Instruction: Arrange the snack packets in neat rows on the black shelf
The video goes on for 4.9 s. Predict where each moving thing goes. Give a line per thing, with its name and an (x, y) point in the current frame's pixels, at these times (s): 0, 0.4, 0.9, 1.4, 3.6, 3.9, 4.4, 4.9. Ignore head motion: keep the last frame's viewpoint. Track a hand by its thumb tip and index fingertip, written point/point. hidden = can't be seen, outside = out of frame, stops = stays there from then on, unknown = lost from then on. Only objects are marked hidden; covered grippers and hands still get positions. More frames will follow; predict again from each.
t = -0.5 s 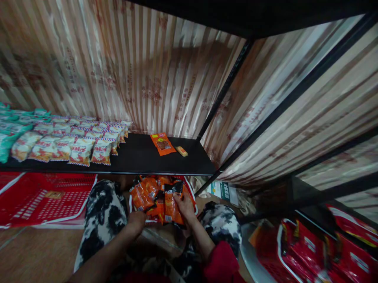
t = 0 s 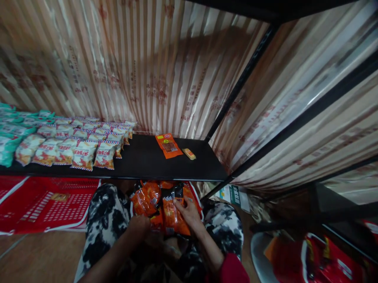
orange snack packet with black edges: (174, 211) (167, 198) (162, 199) (164, 190) (154, 179) (153, 176) (152, 179) (151, 178)
left hand: (149, 224)/(149, 227) (155, 200)/(153, 209) (158, 182)/(160, 182) (160, 172)/(162, 176) (147, 160)/(143, 159) (147, 157)/(143, 158) (145, 159)/(141, 161) (143, 159)/(140, 162)
right hand: (175, 200)/(176, 197) (169, 183)/(168, 183) (164, 183)/(162, 183) (168, 178)/(165, 174) (162, 187)/(163, 185) (161, 188)/(162, 188) (154, 198)/(152, 201) (155, 194)/(152, 195)

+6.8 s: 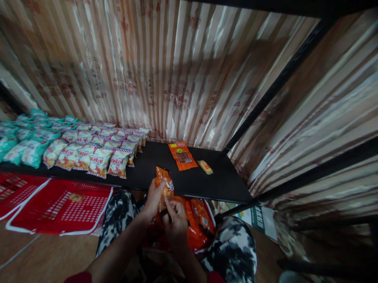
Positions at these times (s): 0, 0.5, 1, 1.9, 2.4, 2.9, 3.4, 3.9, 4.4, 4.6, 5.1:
orange snack packet with black edges: (165, 186) (164, 188) (161, 196) (174, 215) (168, 194) (165, 167) (163, 154) (164, 143) (159, 143) (158, 141) (156, 136)
left hand: (166, 178)/(164, 179) (170, 183)/(164, 181) (164, 186)/(162, 182) (171, 211)/(173, 196) (166, 196)/(165, 190) (166, 172)/(165, 173) (164, 159)/(163, 163) (165, 150)/(166, 153) (160, 151)/(159, 152) (158, 149)/(157, 149) (154, 150)/(152, 144)
right hand: (168, 213)/(164, 197) (168, 216)/(162, 200) (176, 206)/(172, 202) (190, 186)/(191, 192) (180, 179)/(179, 177) (169, 183)/(169, 175) (166, 169)/(167, 167) (165, 154)/(164, 157) (160, 151)/(160, 153) (158, 150)/(159, 151) (158, 144)/(160, 144)

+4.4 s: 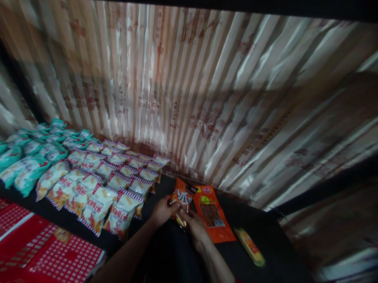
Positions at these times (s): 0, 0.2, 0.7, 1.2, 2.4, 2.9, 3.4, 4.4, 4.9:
orange snack packet with black edges: (182, 201) (181, 196) (178, 183) (176, 175) (172, 173) (174, 174) (173, 173) (172, 177) (172, 177)
left hand: (179, 204)/(177, 202) (176, 199)/(174, 195) (170, 196)/(168, 185) (166, 195)/(169, 183) (165, 194)/(167, 182) (167, 195)/(170, 184) (167, 196)/(170, 185) (187, 256)/(195, 242) outside
right hand: (180, 209)/(179, 206) (178, 203)/(178, 201) (176, 190)/(178, 188) (175, 182)/(177, 178) (172, 181)/(173, 178) (175, 181)/(177, 177) (174, 181)/(177, 177) (196, 244)/(189, 231) outside

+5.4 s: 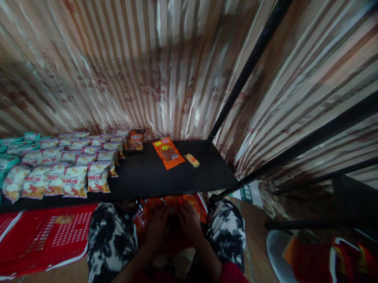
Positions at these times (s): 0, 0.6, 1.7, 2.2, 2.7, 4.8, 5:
orange snack packet with black edges: hidden hidden (166, 219) (166, 219) (166, 212) (153, 213) (152, 211)
left hand: (164, 224)/(169, 208) (162, 220)/(169, 214) (149, 228)/(154, 226) (145, 228)/(151, 226) (147, 229)/(152, 223) unknown

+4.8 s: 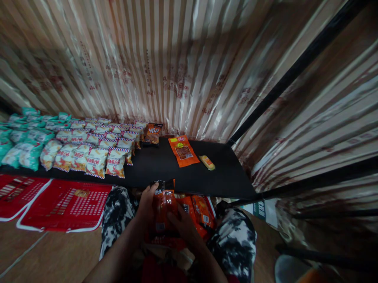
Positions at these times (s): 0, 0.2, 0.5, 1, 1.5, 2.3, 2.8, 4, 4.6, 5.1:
orange snack packet with black edges: (165, 207) (163, 204) (160, 199) (160, 197) (162, 198) (167, 196) (165, 194) (163, 191) (167, 201) (171, 202)
right hand: (169, 213)/(167, 202) (170, 212)/(169, 199) (171, 216)/(169, 201) (168, 222)/(169, 200) (168, 221)/(167, 199) (175, 222)/(171, 202) (175, 218)/(169, 200) (165, 226)/(156, 213) (180, 191)/(182, 183) (176, 182)/(179, 184)

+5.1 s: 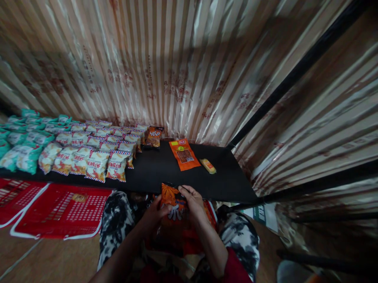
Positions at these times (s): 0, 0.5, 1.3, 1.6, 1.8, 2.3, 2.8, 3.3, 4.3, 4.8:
orange snack packet with black edges: (174, 207) (172, 199) (162, 182) (164, 176) (166, 174) (168, 164) (160, 154) (156, 144) (154, 139) (156, 140)
left hand: (173, 205)/(174, 195) (171, 207)/(170, 196) (164, 183)/(162, 182) (165, 178)/(163, 178) (167, 173)/(166, 173) (168, 164)/(168, 161) (158, 155)/(156, 149) (152, 153)/(149, 144) stops
right hand: (179, 186)/(181, 188) (179, 179)/(180, 180) (167, 191)/(166, 189) (167, 189)/(167, 184) (169, 184)/(168, 180) (170, 169)/(169, 169) (159, 157)/(160, 156) (155, 148)/(157, 147) stops

